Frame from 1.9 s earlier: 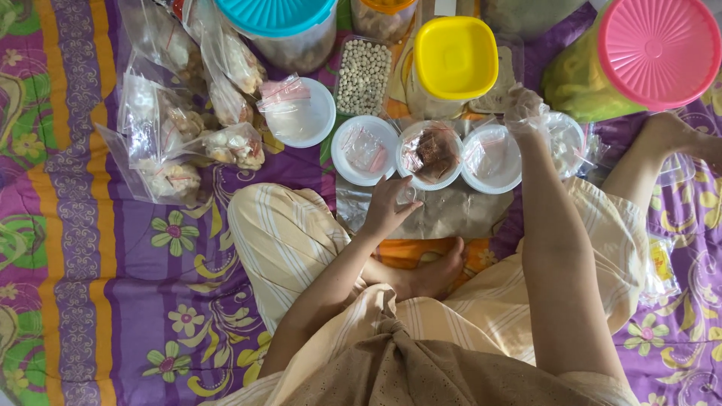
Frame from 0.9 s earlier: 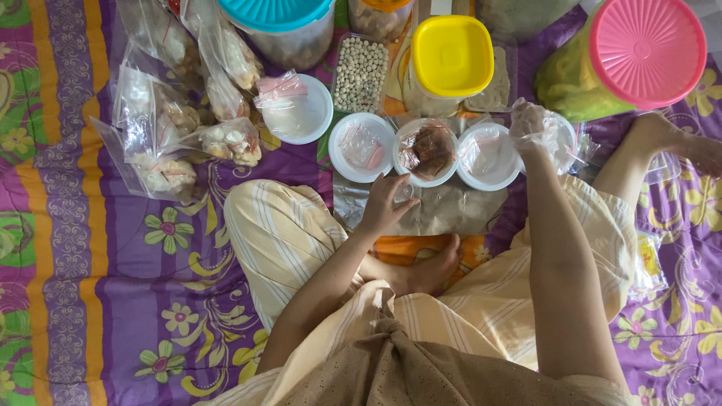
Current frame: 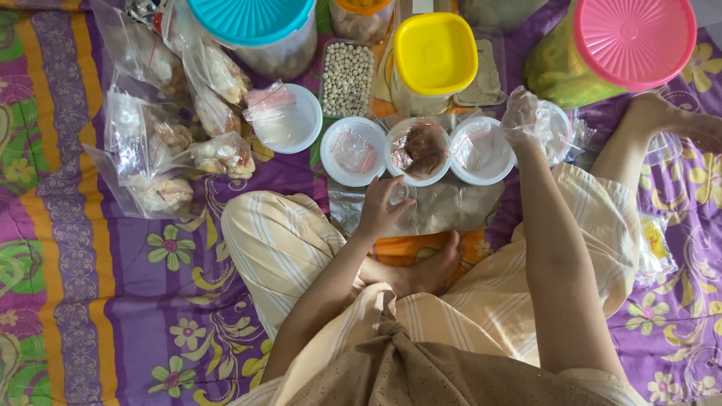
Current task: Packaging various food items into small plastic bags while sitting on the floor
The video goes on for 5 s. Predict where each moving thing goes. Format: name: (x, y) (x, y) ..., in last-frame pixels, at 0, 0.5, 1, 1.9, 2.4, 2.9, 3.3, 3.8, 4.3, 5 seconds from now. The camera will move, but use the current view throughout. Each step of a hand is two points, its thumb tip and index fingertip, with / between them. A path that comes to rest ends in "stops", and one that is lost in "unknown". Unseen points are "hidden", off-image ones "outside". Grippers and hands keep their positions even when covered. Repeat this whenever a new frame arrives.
small clear zip bag: (398, 195) (399, 193) (398, 195) (398, 194) (397, 193) (397, 193) (396, 193) (399, 191) (399, 191) (432, 149)
small clear plastic spoon: (490, 109) (488, 113) (484, 112) (494, 103) (504, 92) (499, 95) (493, 91) (496, 87) (509, 90) (493, 147)
left hand: (415, 201)/(405, 175) (417, 201)/(405, 175) (415, 202)/(404, 176) (414, 200)/(404, 174) (411, 198)/(402, 177) (411, 199)/(403, 177) (412, 200)/(402, 174) (414, 198)/(405, 173) (413, 197)/(405, 172) (443, 169)/(439, 139)
right hand: (542, 103)/(532, 91) (496, 99)/(501, 92) (518, 101)/(510, 89) (509, 103)/(511, 93) (531, 99)/(543, 89) (522, 102)/(519, 103) (508, 96)/(512, 88) (515, 96)/(515, 96) (534, 106)/(531, 99) (534, 163)/(522, 152)

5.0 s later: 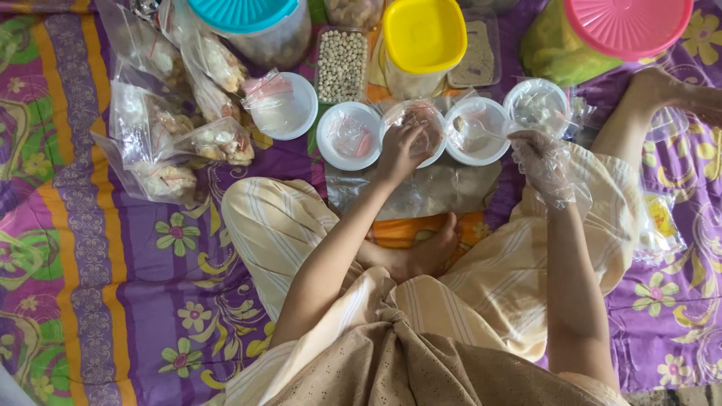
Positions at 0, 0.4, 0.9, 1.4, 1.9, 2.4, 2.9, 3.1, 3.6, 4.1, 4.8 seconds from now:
small clear zip bag: (422, 135) (453, 132) (458, 129) (460, 130) (464, 134) (480, 133) (482, 132) (481, 130) (471, 114) (463, 101) (465, 102)
small clear plastic spoon: (481, 131) (505, 132) (510, 131) (508, 133) (505, 137) (520, 134) (512, 138) (513, 139) hidden hidden hidden
left hand: (434, 155)/(427, 125) (454, 148)/(456, 116) (458, 141)/(465, 115) (461, 143)/(467, 116) (467, 148)/(475, 118) (485, 148)/(491, 117) (480, 146)/(490, 113) (484, 143)/(488, 112) (487, 108)/(466, 99) (482, 90)/(459, 98) (485, 93)/(465, 94)
right hand: (522, 145)/(509, 134) (533, 148)/(530, 144) (544, 141)/(540, 141) (539, 145)/(535, 144) (527, 144)/(529, 133) (537, 138)/(536, 132) (518, 154)/(507, 150) (529, 149)/(523, 147) (584, 150)/(563, 152) (570, 147)/(554, 151) (565, 144)/(550, 146)

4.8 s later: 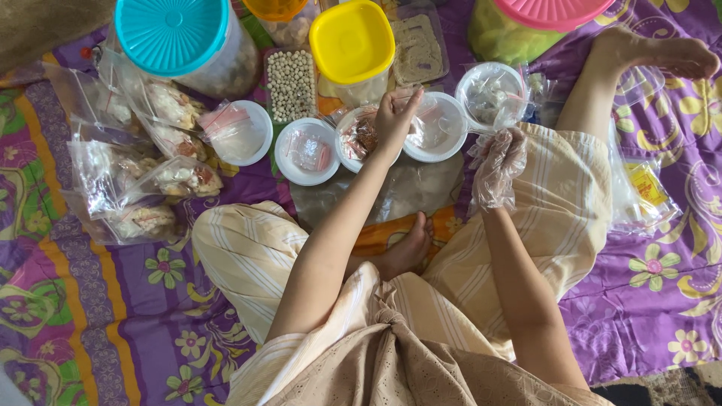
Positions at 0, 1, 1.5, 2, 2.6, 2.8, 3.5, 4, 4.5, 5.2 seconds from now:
small clear zip bag: (406, 103) (338, 179) (335, 188) (339, 190) (383, 145) (409, 128) (424, 121) (430, 125) (434, 127) (438, 126)
small clear plastic spoon: hidden (448, 75) (430, 78) (432, 68) (458, 85) (469, 101) (468, 112) (461, 117) (453, 126) (457, 127)
left hand: (421, 91)/(407, 94) (358, 177)/(341, 160) (351, 190)/(333, 167) (356, 193)/(336, 166) (407, 154)/(385, 125) (424, 137)/(409, 109) (438, 134)/(429, 104) (446, 140)/(440, 107) (451, 135)/(441, 105) (455, 137)/(443, 105)
right hand: (508, 131)/(494, 135) (485, 77)/(477, 71) (447, 56)/(444, 56) (463, 59)/(459, 65) (508, 82)/(504, 81) (525, 94)/(517, 95) (523, 98)/(509, 101) (500, 103)/(484, 108) (459, 129)/(455, 123) (478, 127)/(469, 126)

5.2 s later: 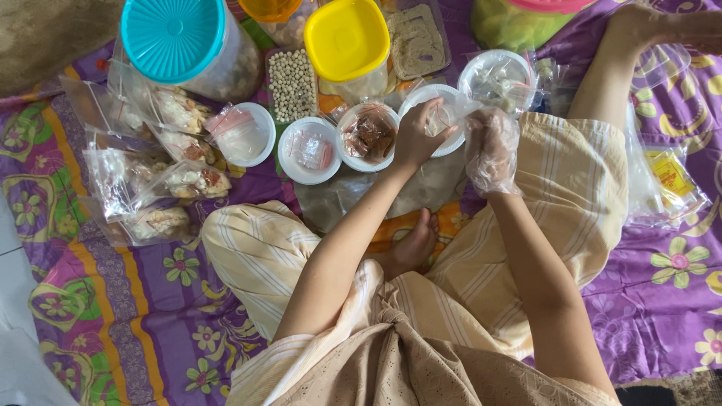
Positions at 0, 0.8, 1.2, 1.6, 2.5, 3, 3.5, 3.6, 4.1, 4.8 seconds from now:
small clear zip bag: (438, 120) (415, 117) (357, 156) (335, 194) (340, 192) (367, 159) (413, 120) (414, 120) (421, 119) (428, 120)
small clear plastic spoon: (453, 121) (483, 110) (458, 91) (434, 62) (434, 63) (454, 74) (472, 100) (468, 105) (462, 113) (443, 126)
left hand: (455, 130)/(442, 98) (435, 118)/(417, 95) (379, 157)/(360, 138) (352, 194)/(334, 175) (359, 195)/(339, 174) (387, 161)/(368, 135) (427, 130)/(418, 99) (429, 130)/(421, 99) (437, 129)/(427, 97) (443, 129)/(429, 98)
right hand: (474, 120)/(466, 119) (534, 98)/(514, 100) (508, 82)/(498, 81) (458, 48)/(456, 45) (479, 53)/(470, 54) (508, 73)/(499, 72) (523, 92)/(511, 94) (522, 91)/(510, 93) (518, 91)/(503, 96) (455, 133)/(452, 125)

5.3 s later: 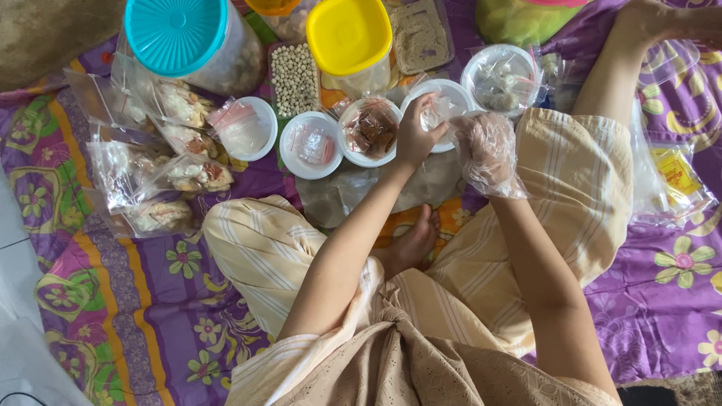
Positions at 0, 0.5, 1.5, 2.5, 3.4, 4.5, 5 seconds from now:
small clear zip bag: (433, 116) (436, 117) (351, 172) (335, 179) (348, 182) stops
small clear plastic spoon: (447, 121) (446, 122) (438, 60) (484, 89) stops
left hand: (447, 125)/(435, 90) (448, 127)/(437, 95) (369, 177)/(352, 156) (320, 175)/(333, 161) (360, 191)/(355, 191) (354, 191)/(349, 195) (357, 190)/(351, 203)
right hand: (455, 131)/(452, 120) (457, 133)/(452, 122) (470, 61)/(468, 60) (364, 172)/(362, 154) (343, 194)/(349, 190) (358, 197)/(358, 194) (346, 196)/(348, 193)

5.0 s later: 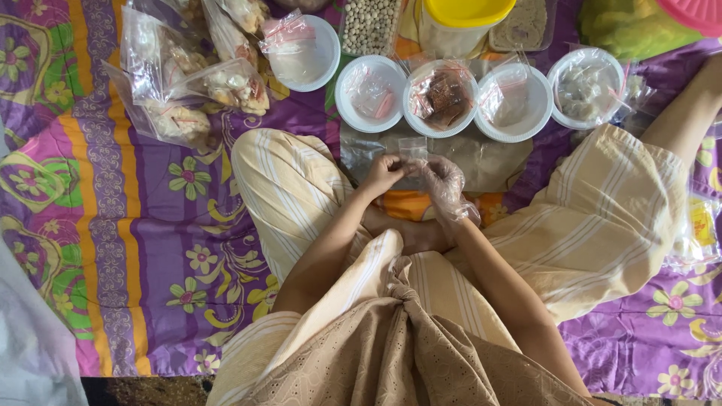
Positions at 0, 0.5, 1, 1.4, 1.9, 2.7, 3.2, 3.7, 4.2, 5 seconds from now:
left hand: (419, 160)/(408, 172) (415, 159)/(418, 161) (415, 160)/(414, 162) (413, 159)/(412, 159) (417, 165)/(411, 164) stops

